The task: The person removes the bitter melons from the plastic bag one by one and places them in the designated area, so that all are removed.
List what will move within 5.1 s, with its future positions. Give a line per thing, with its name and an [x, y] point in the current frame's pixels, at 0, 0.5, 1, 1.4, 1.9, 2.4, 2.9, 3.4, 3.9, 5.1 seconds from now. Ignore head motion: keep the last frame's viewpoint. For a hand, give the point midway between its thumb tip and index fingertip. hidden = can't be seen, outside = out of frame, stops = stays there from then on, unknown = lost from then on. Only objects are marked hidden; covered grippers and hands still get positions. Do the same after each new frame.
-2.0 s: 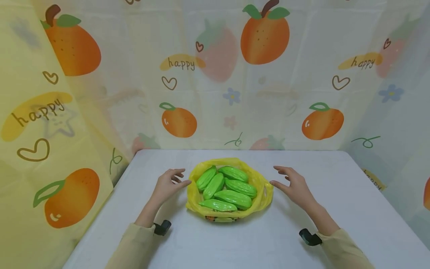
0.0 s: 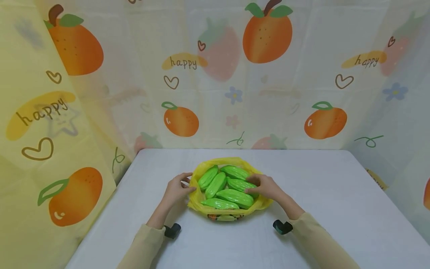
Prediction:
green bitter melon: [242, 187] [242, 186] [241, 186] [241, 184] [245, 180] [250, 174] [259, 169] [269, 168] [279, 167] [295, 176]
right hand: [241, 185] [241, 186] [241, 186] [242, 184] [244, 180] [250, 175] [258, 171] [268, 170] [277, 169] [293, 178]

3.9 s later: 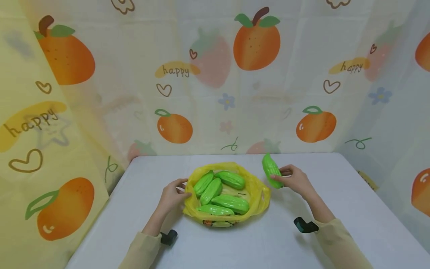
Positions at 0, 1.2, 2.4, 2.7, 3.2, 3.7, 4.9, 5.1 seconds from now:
green bitter melon: [272, 171] [288, 179] [289, 184] stops
right hand: [271, 173] [287, 181] [287, 184] [286, 183] [286, 183] [287, 183] [285, 177] [280, 176]

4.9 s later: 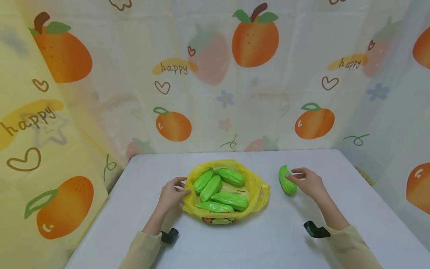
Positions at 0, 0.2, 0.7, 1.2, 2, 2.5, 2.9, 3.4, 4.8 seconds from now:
right hand: [284, 173] [279, 173] [262, 174] [248, 177] [232, 186] [232, 192] [230, 195] [230, 198] [234, 194]

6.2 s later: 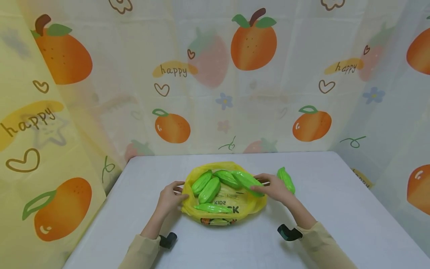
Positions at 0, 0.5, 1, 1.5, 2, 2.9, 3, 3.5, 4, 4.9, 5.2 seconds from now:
green bitter melon: [249, 182] [259, 177] [267, 174] [277, 170] [286, 167] [299, 169] [300, 170] [305, 173] [308, 177] [303, 180] [302, 180]
right hand: [247, 182] [258, 177] [267, 174] [277, 171] [285, 168] [298, 171] [299, 172] [305, 175] [306, 179] [304, 181] [303, 181]

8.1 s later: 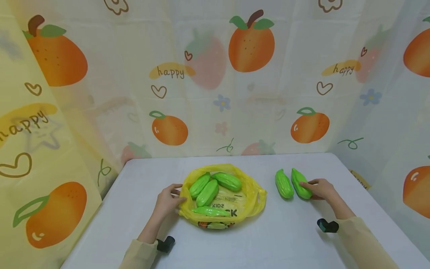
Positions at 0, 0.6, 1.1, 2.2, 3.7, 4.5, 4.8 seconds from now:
right hand: [301, 183] [300, 183] [306, 180] [271, 177] [219, 197] [213, 209] [212, 210]

